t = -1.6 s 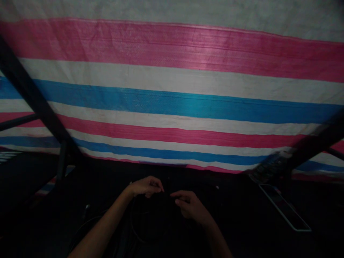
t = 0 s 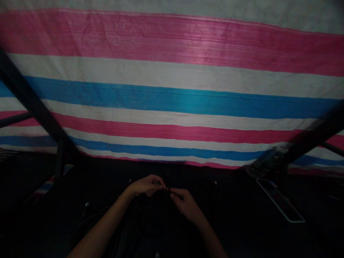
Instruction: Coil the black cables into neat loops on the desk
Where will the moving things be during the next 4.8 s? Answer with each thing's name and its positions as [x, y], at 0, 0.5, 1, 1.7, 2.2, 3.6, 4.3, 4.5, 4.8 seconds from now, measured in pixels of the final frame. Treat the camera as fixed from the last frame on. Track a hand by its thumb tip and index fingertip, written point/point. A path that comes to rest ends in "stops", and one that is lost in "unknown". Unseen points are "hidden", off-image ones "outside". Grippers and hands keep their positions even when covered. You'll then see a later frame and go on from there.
black cable with silver plugs: [168, 190] [170, 182] [168, 185] stops
left hand: [164, 186]/[165, 188] [163, 181]/[165, 181] [164, 185]/[164, 186] [164, 184]/[164, 186] [165, 184]/[163, 186] stops

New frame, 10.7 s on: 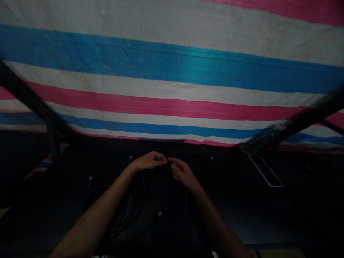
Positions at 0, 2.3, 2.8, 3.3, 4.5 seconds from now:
black cable with silver plugs: [169, 163] [175, 155] [171, 153] [175, 151] [172, 152]
left hand: [167, 163]/[167, 164] [164, 154]/[166, 155] [164, 155]/[166, 156] [164, 153]/[166, 153] [163, 151]/[165, 153]
right hand: [171, 166]/[168, 160] [186, 156]/[183, 152] [178, 160]/[176, 153] unknown

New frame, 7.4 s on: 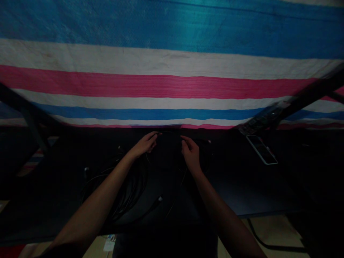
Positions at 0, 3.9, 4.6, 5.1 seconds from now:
black cable with silver plugs: [171, 134] [169, 142] [173, 129] [166, 150]
left hand: [158, 136]/[161, 134] [162, 143]/[163, 145] [157, 139]/[160, 136] [161, 149]/[163, 150]

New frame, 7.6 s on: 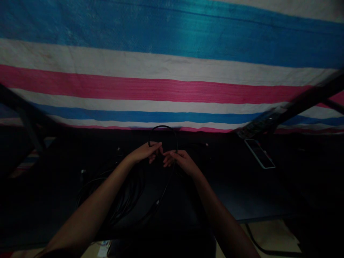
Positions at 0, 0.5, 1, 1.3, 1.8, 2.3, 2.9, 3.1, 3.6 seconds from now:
black cable with silver plugs: [171, 130] [170, 130] [170, 130] [170, 131] [169, 136] [170, 144] [170, 147] stops
left hand: [163, 143]/[161, 153] [158, 136]/[160, 145] [163, 143]/[163, 148] [164, 145]/[164, 150] [158, 137]/[158, 138] [162, 142]/[161, 142] [162, 145]/[163, 138] [163, 148]/[166, 140] [162, 146]/[166, 142]
right hand: [170, 153]/[163, 155] [166, 155]/[161, 159] [165, 156]/[160, 157] [166, 156]/[159, 155] [166, 156]/[160, 160] [165, 158]/[164, 168] [164, 160]/[162, 170] stops

